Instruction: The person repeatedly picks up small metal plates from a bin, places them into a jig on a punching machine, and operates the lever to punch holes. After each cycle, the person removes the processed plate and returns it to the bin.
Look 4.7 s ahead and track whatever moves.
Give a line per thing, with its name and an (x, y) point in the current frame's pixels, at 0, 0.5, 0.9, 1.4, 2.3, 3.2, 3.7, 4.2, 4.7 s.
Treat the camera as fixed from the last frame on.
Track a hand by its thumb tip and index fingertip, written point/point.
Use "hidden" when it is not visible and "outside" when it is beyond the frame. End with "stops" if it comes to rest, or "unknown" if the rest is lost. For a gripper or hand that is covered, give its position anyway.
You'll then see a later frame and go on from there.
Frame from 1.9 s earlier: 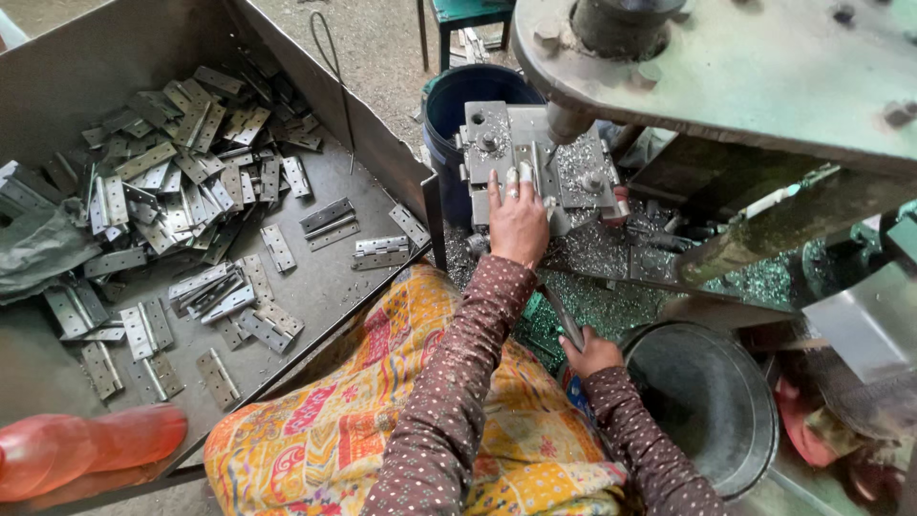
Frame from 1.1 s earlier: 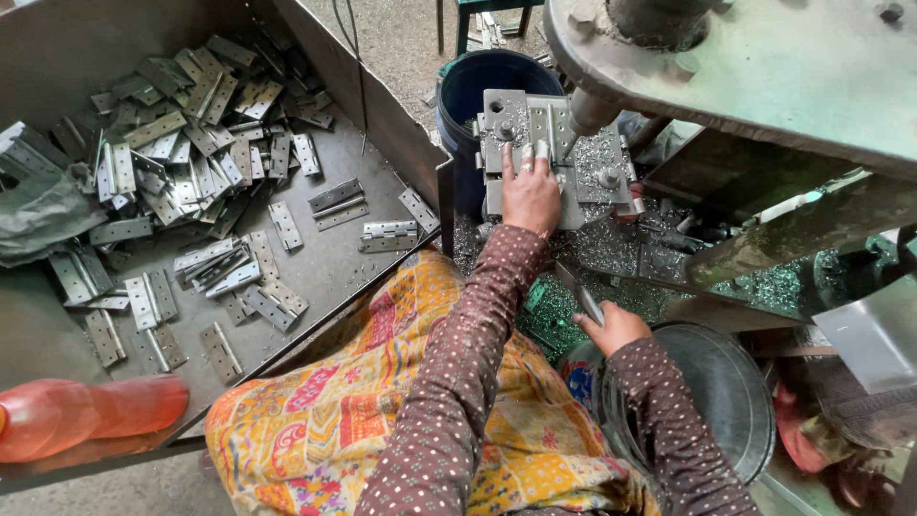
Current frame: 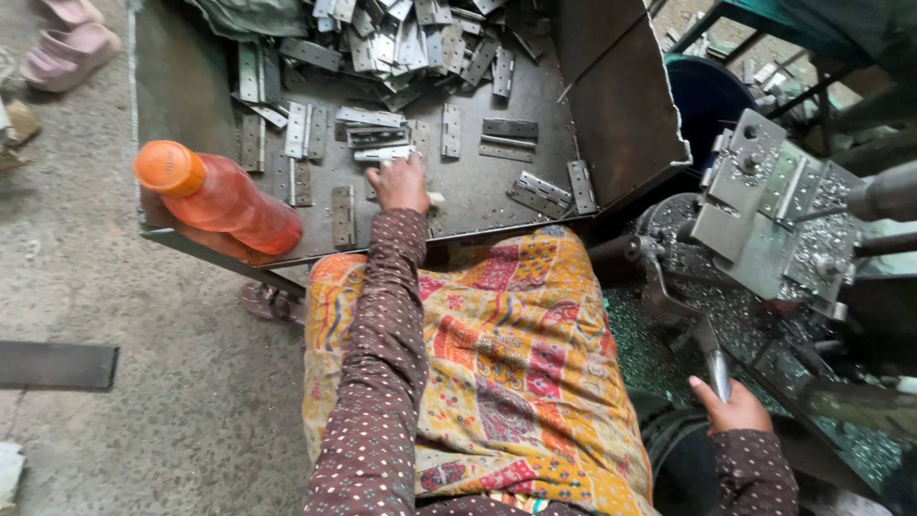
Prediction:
metal machine lever: (715, 365) (718, 364) (703, 364) (697, 363) (683, 361) (686, 367) (665, 361) (720, 363) (712, 362)
steel hinge: (420, 198) (477, 207) (785, 268) (788, 234) (788, 213) (802, 202) (805, 187) (782, 277) (766, 239)
left hand: (418, 184)/(414, 159) (470, 204)/(481, 197) (777, 304)/(797, 291) (754, 267)/(760, 246) (756, 250)/(741, 251) (759, 248)/(739, 249) (773, 225)/(746, 232) (754, 307)/(764, 284) (814, 270)/(809, 259)
right hand: (694, 380)/(708, 403) (694, 379)/(713, 388) (683, 377)/(702, 392) (679, 376)/(696, 391) (670, 374)/(687, 387) (662, 382)/(676, 402) (654, 372)/(671, 381) (706, 368)/(722, 383) (694, 371)/(710, 387)

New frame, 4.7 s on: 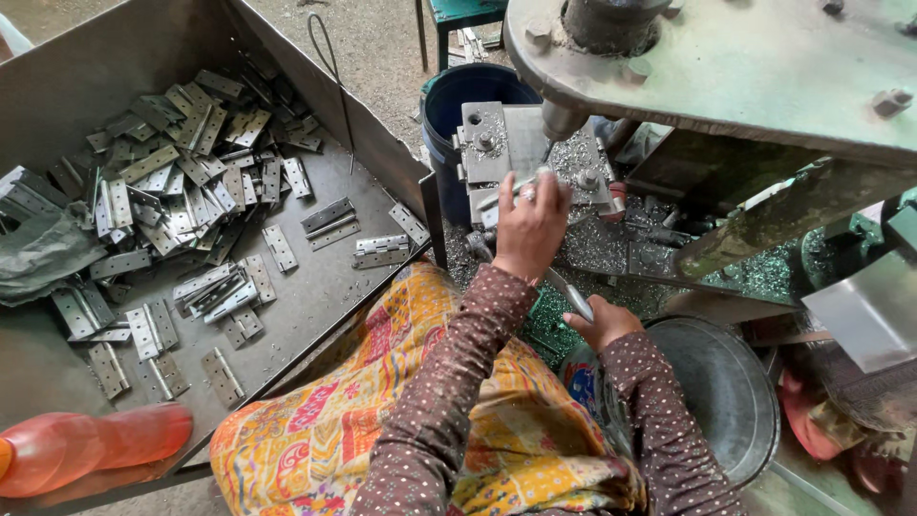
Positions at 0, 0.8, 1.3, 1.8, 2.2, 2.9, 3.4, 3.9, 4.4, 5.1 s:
metal machine lever: (576, 300) (578, 301) (568, 312) (565, 319) (563, 321) (575, 304) (577, 302) (580, 294) (574, 312) (581, 303)
steel hinge: (513, 196) (535, 179) (531, 178) (532, 180) (531, 170) (526, 150) (529, 149) (528, 136) (519, 142) (519, 142)
tarnished steel hinge: (222, 377) (222, 377) (222, 377) (222, 377) (222, 377) (222, 377) (222, 377) (222, 377) (222, 377) (189, 383)
left hand: (559, 197)/(552, 191) (547, 211)/(528, 209) (537, 216)/(527, 198) (532, 219)/(525, 209) (532, 208)/(525, 204) (532, 197)/(522, 206) (534, 201)/(527, 209) (531, 187)/(527, 199) (530, 213)/(525, 200) (203, 383)/(188, 381)
right hand: (566, 318)/(591, 320) (567, 316)/(592, 316) (562, 329)/(584, 327) (558, 334)/(576, 334) (557, 338)/(578, 334) (568, 327)/(594, 328) (568, 323)/(594, 323) (572, 315)/(601, 315) (568, 337)/(594, 344) (572, 325)/(598, 334)

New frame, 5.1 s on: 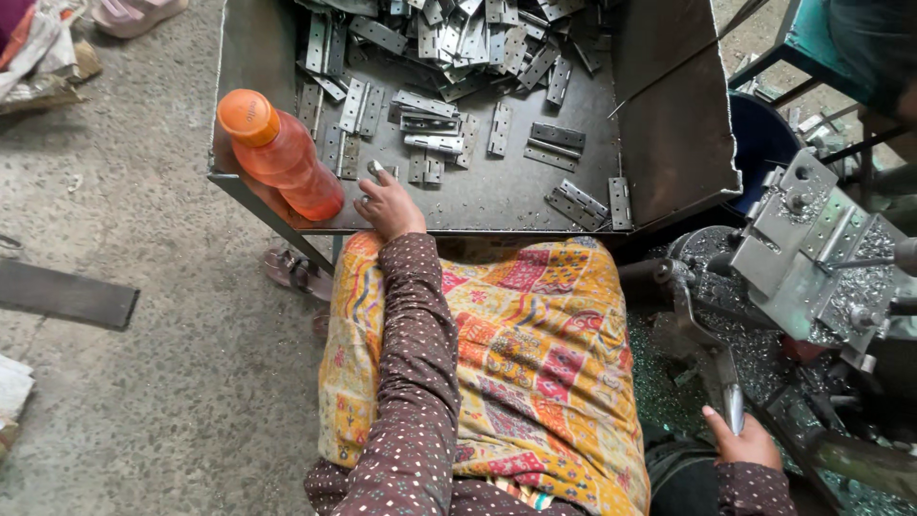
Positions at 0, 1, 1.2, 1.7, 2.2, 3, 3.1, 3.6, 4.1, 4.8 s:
metal machine lever: (732, 401) (722, 400) (722, 408) (722, 407) (723, 405) (714, 402) (688, 398) stops
tarnished steel hinge: (381, 178) (904, 261) (858, 289) (830, 279) (855, 286) (854, 292) (860, 289) (861, 274) (869, 259) (876, 247)
left hand: (384, 185)/(374, 172) (772, 260)/(834, 249) (783, 291)/(817, 272) (746, 278)/(776, 256) (785, 272)/(796, 242) (791, 315)/(799, 291) (789, 315)/(797, 291) (804, 299)/(801, 284) (804, 285)/(788, 278) (809, 282)/(785, 280)
right hand: (706, 410)/(718, 437) (700, 407)/(716, 424) (702, 411)/(717, 430) (703, 411)/(718, 430) (701, 409)/(716, 430) (695, 409)/(710, 427) (677, 408)/(686, 418) (677, 408)/(688, 418) (676, 410)/(686, 422) (664, 407)/(682, 419)

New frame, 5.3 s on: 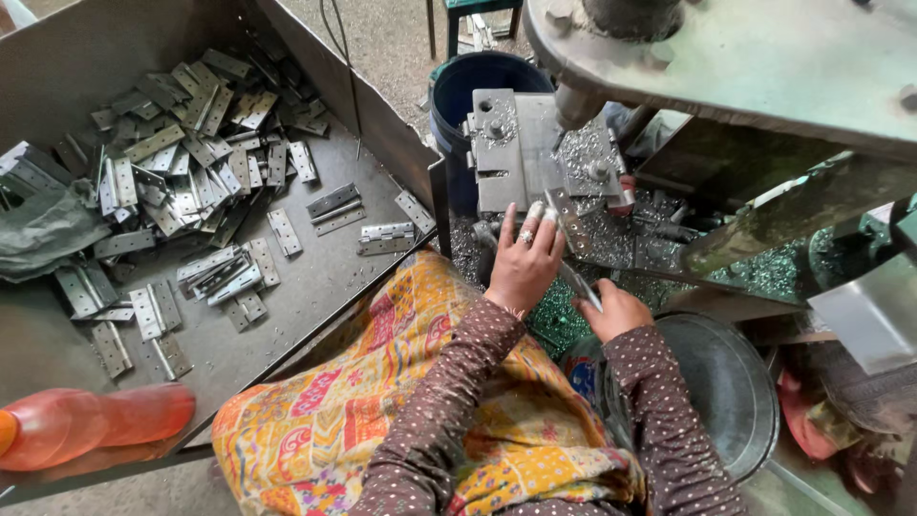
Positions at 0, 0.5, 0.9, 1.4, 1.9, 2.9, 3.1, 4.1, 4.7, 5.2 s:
metal machine lever: (583, 290) (583, 295) (586, 295) (582, 297) (578, 304) (582, 297) (567, 316) (570, 308) (589, 298) (608, 307)
tarnished steel hinge: (555, 219) (508, 185) (549, 192) (545, 201) (539, 179) (538, 146) (537, 147) (538, 126) (527, 134) (527, 134)
small bunch of steel hinges: (216, 274) (216, 274) (216, 274) (216, 274) (216, 274) (216, 274) (216, 274) (216, 274) (216, 274) (240, 282)
left hand: (557, 247)/(559, 225) (546, 207)/(541, 183) (559, 226)/(540, 199) (548, 243)/(536, 217) (545, 202)/(531, 177) (542, 183)/(532, 182) (539, 187)/(530, 185) (546, 181)/(536, 184) (259, 278)/(235, 267) (216, 277)/(205, 264)
right hand: (575, 302)/(597, 292) (573, 306)/(593, 296) (570, 309)/(594, 300) (570, 310)/(593, 301) (569, 318)/(592, 313) (573, 321)/(598, 321) (561, 334)/(581, 336) (564, 331)/(586, 325) (577, 318)/(604, 322) (585, 326)/(607, 331)

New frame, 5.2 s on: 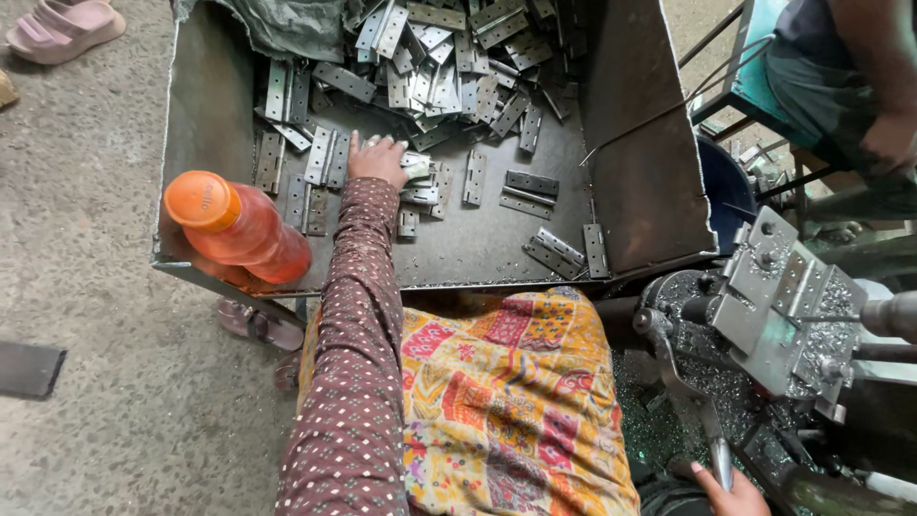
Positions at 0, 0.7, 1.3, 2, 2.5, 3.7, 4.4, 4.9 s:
metal machine lever: (721, 459) (717, 446) (714, 439) (698, 434) (708, 439) (687, 424) (656, 425) (707, 433)
steel hinge: hidden (445, 235) (456, 236) (755, 318) (766, 322) (769, 286) (784, 264) (764, 352)
small bunch of steel hinges: (405, 175) (411, 217) (406, 214) (415, 219) stops
left hand: (407, 163)/(402, 142) (438, 254)/(433, 227) (436, 227)/(437, 223) (768, 366)/(798, 346) (770, 365)/(766, 337) (758, 325)/(748, 313) (773, 308)/(753, 307) (755, 391)/(770, 366)
right hand: (686, 457)/(700, 475) (698, 460)/(709, 475) (692, 448)/(707, 462) (679, 442)/(695, 455) (686, 445)/(706, 461) (669, 436)/(685, 452) (645, 436)/(654, 447) (691, 440)/(705, 457)

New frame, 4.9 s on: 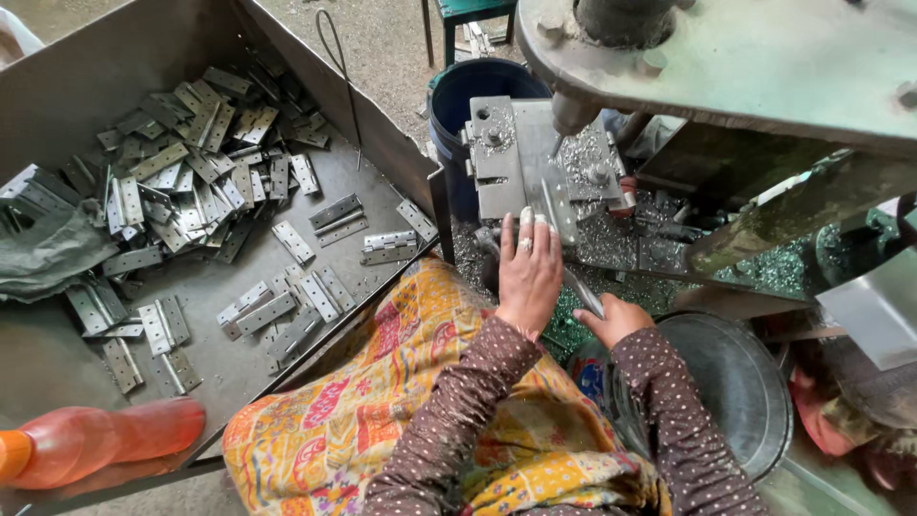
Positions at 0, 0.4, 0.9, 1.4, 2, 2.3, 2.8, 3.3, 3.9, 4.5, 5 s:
metal machine lever: (586, 295) (587, 299) (588, 299) (570, 313) (571, 311) (580, 307) (580, 305) (598, 296) (594, 299) (590, 301) (587, 304)
steel hinge: (552, 209) (545, 192) (530, 183) (541, 177) (541, 161) (542, 147) (537, 135) stops
steel hinge: (327, 294) (327, 294) (327, 294) (327, 294) (327, 294) (327, 294) (327, 294) (327, 294) (334, 279) (442, 173) (430, 179)
left hand: (549, 248)/(544, 221) (570, 204)/(564, 204) (546, 221)/(523, 194) (550, 216)/(538, 191) (544, 200)/(538, 187) (544, 182)/(537, 175) (545, 181)/(535, 184) (391, 274)/(362, 262) (327, 295)/(307, 286) (420, 183)/(397, 163) (419, 183)/(396, 175)
right hand: (575, 311)/(602, 313) (574, 314)/(598, 315) (575, 313)/(602, 314) (566, 331)/(586, 330) (565, 330)/(587, 331) (575, 324)/(597, 324) (575, 325)/(598, 324) (590, 318)/(616, 323) (584, 320)/(607, 319) stops

